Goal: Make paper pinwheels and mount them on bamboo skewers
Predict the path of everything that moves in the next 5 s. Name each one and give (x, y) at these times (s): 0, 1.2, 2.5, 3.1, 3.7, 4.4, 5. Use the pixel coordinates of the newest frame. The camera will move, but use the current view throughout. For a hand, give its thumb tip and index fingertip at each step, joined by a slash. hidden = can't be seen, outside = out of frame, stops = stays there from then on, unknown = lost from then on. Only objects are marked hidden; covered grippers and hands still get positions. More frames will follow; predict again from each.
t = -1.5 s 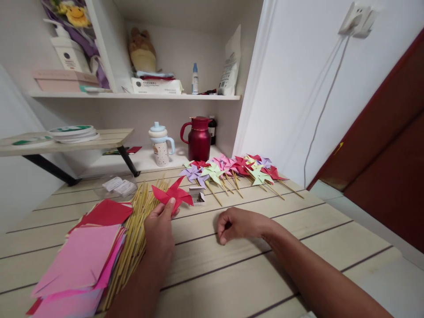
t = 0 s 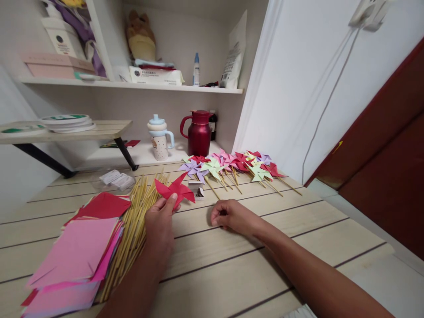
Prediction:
right hand: (214, 223)/(213, 224) (224, 212)/(216, 210) (222, 233)/(220, 236) (218, 237)/(220, 234) (220, 227)/(217, 230) (220, 220)/(215, 222) (213, 228)/(207, 233)

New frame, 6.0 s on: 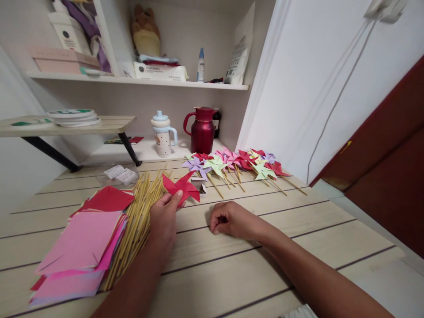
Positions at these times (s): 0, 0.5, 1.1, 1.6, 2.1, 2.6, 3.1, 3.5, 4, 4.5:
red paper pinwheel: (181, 188) (187, 189) (199, 192) (203, 196) (204, 195) (204, 197) (206, 198) (209, 197) (208, 201) (211, 203)
left hand: (184, 191)/(181, 191) (189, 192)/(188, 193) (200, 196)/(201, 195) (203, 199)/(205, 196) (206, 198)/(204, 194) (206, 200)/(203, 196) (207, 199)/(204, 196) (207, 201)/(204, 205) (208, 203)/(207, 204) (205, 204)/(208, 204)
right hand: (215, 233)/(213, 234) (214, 204)/(214, 205) (209, 204)/(212, 203) (211, 201)/(213, 204) (211, 202)/(214, 205) (212, 202)/(213, 205) (211, 201)/(213, 202) (211, 199)/(224, 191) (210, 201)/(210, 182) (216, 202)/(216, 203)

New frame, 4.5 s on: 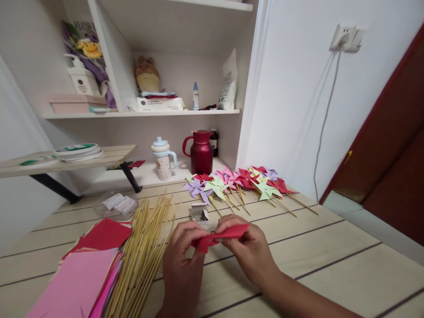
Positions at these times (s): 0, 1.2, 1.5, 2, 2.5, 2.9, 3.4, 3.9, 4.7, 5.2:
red paper pinwheel: (213, 237) (215, 232) (214, 230) (215, 230) (214, 229) (213, 227) (209, 227) (208, 227) stops
left hand: (207, 237)/(210, 238) (208, 233)/(210, 233) (208, 232)/(206, 246) (210, 233)/(211, 239) (210, 232)/(213, 235) (210, 229)/(211, 234) (209, 228)/(211, 235) (208, 229)/(210, 233) (209, 230)/(210, 232) (208, 231)/(210, 238)
right hand: (218, 236)/(218, 236) (216, 232)/(219, 233) (216, 232)/(224, 233) (216, 229)/(225, 234) (215, 232)/(217, 225) (213, 229)/(220, 222) (212, 228)/(227, 224) (213, 232)/(215, 231) (215, 233)/(218, 237) (215, 233)/(210, 237)

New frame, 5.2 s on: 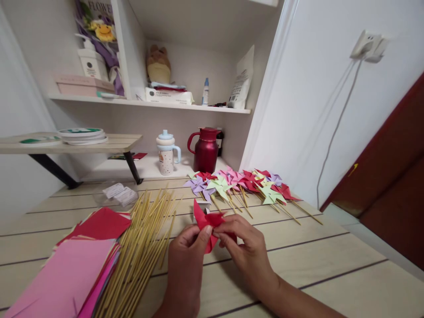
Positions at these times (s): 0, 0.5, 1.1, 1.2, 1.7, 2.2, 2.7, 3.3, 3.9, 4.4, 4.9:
red paper pinwheel: (209, 224) (212, 223) (214, 223) (212, 222) (190, 213) (204, 220) (216, 230) (216, 229) (206, 223) (216, 228) (215, 227)
small metal thumbtack: (213, 231) (217, 229) (221, 229) (221, 227) (214, 255) (213, 251) (213, 251) (213, 251) (213, 251) (213, 251) hidden
left hand: (213, 229)/(213, 237) (214, 228)/(216, 232) (214, 226)/(216, 232) (211, 225)/(213, 229) (189, 216)/(187, 223) (200, 222)/(200, 230) (213, 229)/(216, 235) (215, 231)/(215, 240) (206, 225)/(207, 230) (214, 231)/(215, 237) (213, 229)/(215, 231)
right hand: (220, 232)/(215, 236) (218, 230)/(219, 235) (221, 228)/(221, 233) (223, 225)/(223, 229) (221, 255)/(215, 261) (228, 219)/(228, 222) (232, 217)/(228, 203) (227, 219)/(231, 223) (225, 222)/(227, 224) (221, 226)/(227, 234) (222, 226)/(224, 229)

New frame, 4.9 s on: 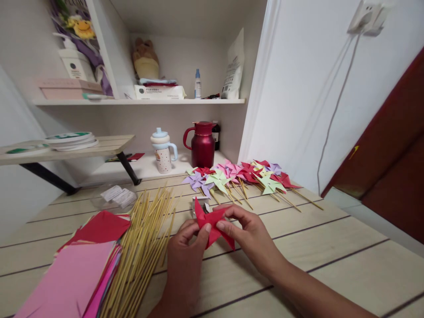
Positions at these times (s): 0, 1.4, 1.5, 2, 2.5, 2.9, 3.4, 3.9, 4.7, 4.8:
red paper pinwheel: (213, 223) (217, 223) (216, 223) (214, 226) (214, 227) (218, 221) (214, 226) (198, 220) (219, 229) (219, 226)
left hand: (211, 225)/(213, 226) (214, 224)/(213, 222) (213, 224)/(214, 223) (210, 224)/(210, 228) (209, 223)/(211, 227) (210, 222)/(208, 217) (213, 226)/(213, 228) (195, 216)/(197, 223) (216, 223)/(220, 228) (217, 222)/(222, 224)
right hand: (218, 221)/(221, 224) (218, 223)/(221, 228) (218, 223)/(221, 228) (214, 230)/(221, 231) (214, 237)/(225, 235) (216, 229)/(223, 228) (216, 233)/(220, 227) (222, 215)/(220, 202) (223, 212)/(222, 212) (224, 211)/(222, 209)

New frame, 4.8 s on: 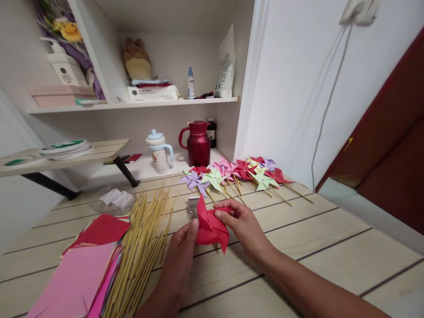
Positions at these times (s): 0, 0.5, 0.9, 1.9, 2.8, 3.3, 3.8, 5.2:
left hand: (208, 222)/(214, 223) (205, 222)/(211, 217) (210, 228)/(216, 228) (200, 222)/(203, 223) (203, 222)/(206, 225) (204, 225)/(206, 230) (207, 226)/(211, 224) (207, 229)/(207, 231)
right hand: (215, 211)/(215, 209) (217, 210)/(215, 208) (217, 210)/(215, 209) (213, 216)/(210, 216) (210, 222)/(215, 221) (209, 224)/(217, 225) (209, 222)/(218, 226) (207, 227)/(221, 230)

